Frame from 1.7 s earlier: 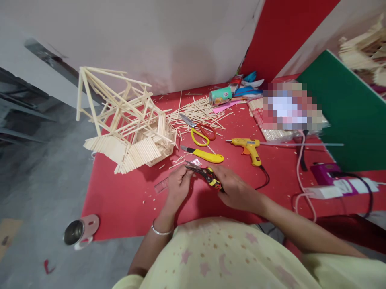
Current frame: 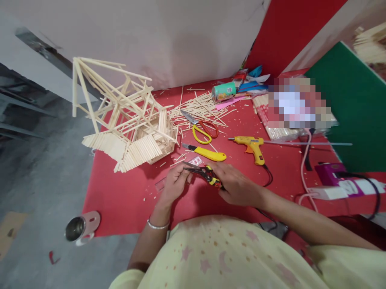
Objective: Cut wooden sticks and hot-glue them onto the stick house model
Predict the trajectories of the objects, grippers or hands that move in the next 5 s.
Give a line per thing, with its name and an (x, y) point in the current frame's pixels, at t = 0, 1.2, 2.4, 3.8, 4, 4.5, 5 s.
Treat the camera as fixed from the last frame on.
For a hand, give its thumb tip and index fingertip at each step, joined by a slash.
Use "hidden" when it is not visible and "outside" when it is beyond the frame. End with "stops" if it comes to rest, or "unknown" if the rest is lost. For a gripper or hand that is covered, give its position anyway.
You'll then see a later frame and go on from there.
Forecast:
black and yellow snips: (207, 174) (205, 173) (205, 176) (214, 185) stops
short wooden stick: (184, 165) (181, 165) (181, 167) (164, 150) (160, 148) stops
left hand: (189, 168)/(193, 174) (189, 170)/(192, 170) (187, 169)/(187, 180) (159, 156)/(167, 152) (157, 149)/(163, 147) (158, 144)/(161, 145) unknown
right hand: (222, 186)/(206, 164) (218, 185)/(202, 162) (220, 188)/(203, 170) (169, 162)/(173, 169) (161, 155)/(163, 161) (162, 154)/(161, 161) (164, 155)/(163, 164)

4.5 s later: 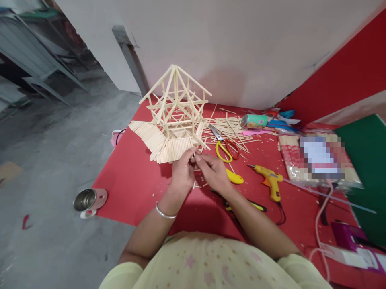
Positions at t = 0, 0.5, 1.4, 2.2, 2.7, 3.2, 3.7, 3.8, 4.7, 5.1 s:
black and yellow snips: (229, 206) (229, 206) (229, 206) (232, 202) (236, 204) (245, 201) (239, 195) (237, 195) (247, 190) (238, 193)
short wooden stick: (195, 153) (194, 154) (215, 169) (206, 169) (206, 169) (222, 178) (220, 179) (220, 179) (227, 177) (222, 179)
right hand: (197, 158)/(191, 164) (197, 159)/(192, 168) (229, 154)/(231, 145) (237, 215)/(238, 194) (244, 220)/(242, 199) (251, 220)/(242, 190) (244, 209)/(242, 182) (242, 209)/(240, 183) (244, 207)/(236, 190) (241, 209)/(234, 184)

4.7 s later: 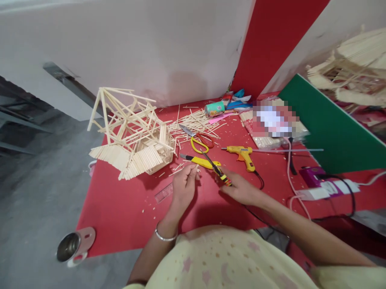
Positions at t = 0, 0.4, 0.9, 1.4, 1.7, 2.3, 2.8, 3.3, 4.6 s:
black and yellow snips: (220, 173) (213, 178) (212, 180) (214, 173) (222, 172) (220, 178) (217, 174) (211, 173) (212, 174)
short wooden stick: (197, 168) (194, 171) (194, 171) (196, 170) (199, 169) (201, 170) (193, 168) (189, 168) (189, 169)
left hand: (196, 168)/(201, 172) (194, 171)/(198, 174) (195, 173)/(197, 180) (195, 168)/(197, 174) (195, 166)/(198, 169) (198, 169)/(201, 173) (198, 170)/(200, 170) (194, 169)/(198, 170) (192, 170)/(194, 179)
right hand: (223, 188)/(213, 176) (221, 191)/(210, 171) (220, 191)/(213, 181) (219, 183)/(217, 181) (225, 183)/(217, 176) (225, 186)/(217, 178) (224, 185)/(213, 173) (219, 181)/(212, 169) (220, 183)/(210, 170)

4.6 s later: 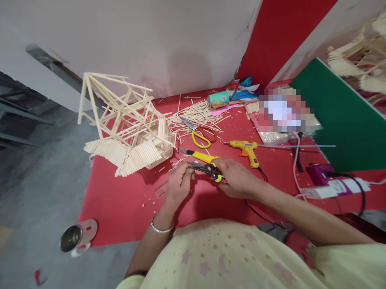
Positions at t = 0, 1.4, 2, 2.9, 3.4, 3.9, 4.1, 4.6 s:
black and yellow snips: (213, 172) (209, 172) (209, 171) (209, 172) (210, 173) (218, 181) (214, 184) (215, 184)
short wooden stick: (189, 166) (186, 164) (186, 164) (186, 165) (188, 165) (177, 168) (180, 177) (173, 169)
left hand: (192, 167)/(194, 176) (193, 166)/(194, 168) (193, 166)/(194, 167) (192, 166)/(195, 172) (192, 166)/(195, 174) (176, 168)/(180, 172) (175, 165)/(179, 169) (168, 164)/(167, 162)
right hand: (221, 180)/(211, 166) (217, 180)/(206, 165) (216, 180)/(205, 165) (216, 180)/(209, 169) (218, 182)/(208, 171) (223, 187)/(221, 169) (207, 188)/(205, 178) (179, 178)/(181, 182)

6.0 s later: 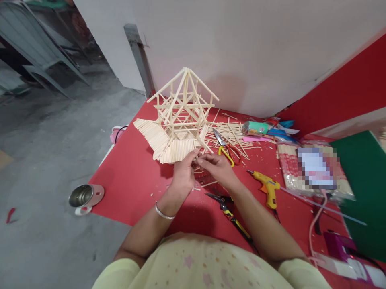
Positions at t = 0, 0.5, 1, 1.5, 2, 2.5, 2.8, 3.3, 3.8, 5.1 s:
scissors with yellow and red handles: (224, 147) (224, 147) (224, 146) (236, 189) (228, 147) (224, 145) stops
yellow utility knife: (223, 173) (223, 173) (223, 173) (223, 173) (223, 173) (223, 173) (223, 173) (223, 173) (229, 171) (234, 197)
short wooden stick: (198, 155) (211, 164) (219, 168) (225, 174) (212, 172) (205, 175) (198, 174) (197, 175) (202, 176) (216, 187)
left hand: (199, 151)/(196, 150) (216, 168)/(214, 172) (224, 170)/(222, 170) (230, 177)/(229, 176) (215, 175)/(212, 174) (209, 177)/(209, 178) (203, 174)/(204, 176) (201, 174)/(203, 178) (206, 174)/(207, 180) (221, 189)/(220, 199)
right hand: (198, 161)/(197, 165) (226, 170)/(222, 172) (232, 156)/(236, 142) (237, 199)/(241, 182) (230, 154)/(237, 144) (234, 227)/(245, 200) (243, 232)/(244, 207) (237, 230)/(240, 208) (227, 178)/(229, 174) (237, 205)/(236, 194)

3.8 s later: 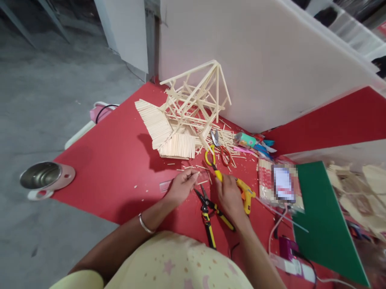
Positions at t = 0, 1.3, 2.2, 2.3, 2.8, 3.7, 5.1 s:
yellow utility knife: (218, 173) (221, 199) (227, 202) (226, 200) (224, 201) hidden (268, 184)
short wooden stick: (195, 174) (208, 187) (211, 190) (211, 189) (211, 190) (201, 201) (204, 203)
left hand: (200, 173)/(198, 179) (213, 190)/(209, 199) (217, 190)/(211, 197) (216, 190)/(211, 198) (217, 192)/(214, 199) (214, 196)/(207, 207) (214, 197)/(206, 205)
right hand: (217, 180)/(218, 176) (224, 207)/(224, 196) (231, 208)/(232, 200) stops

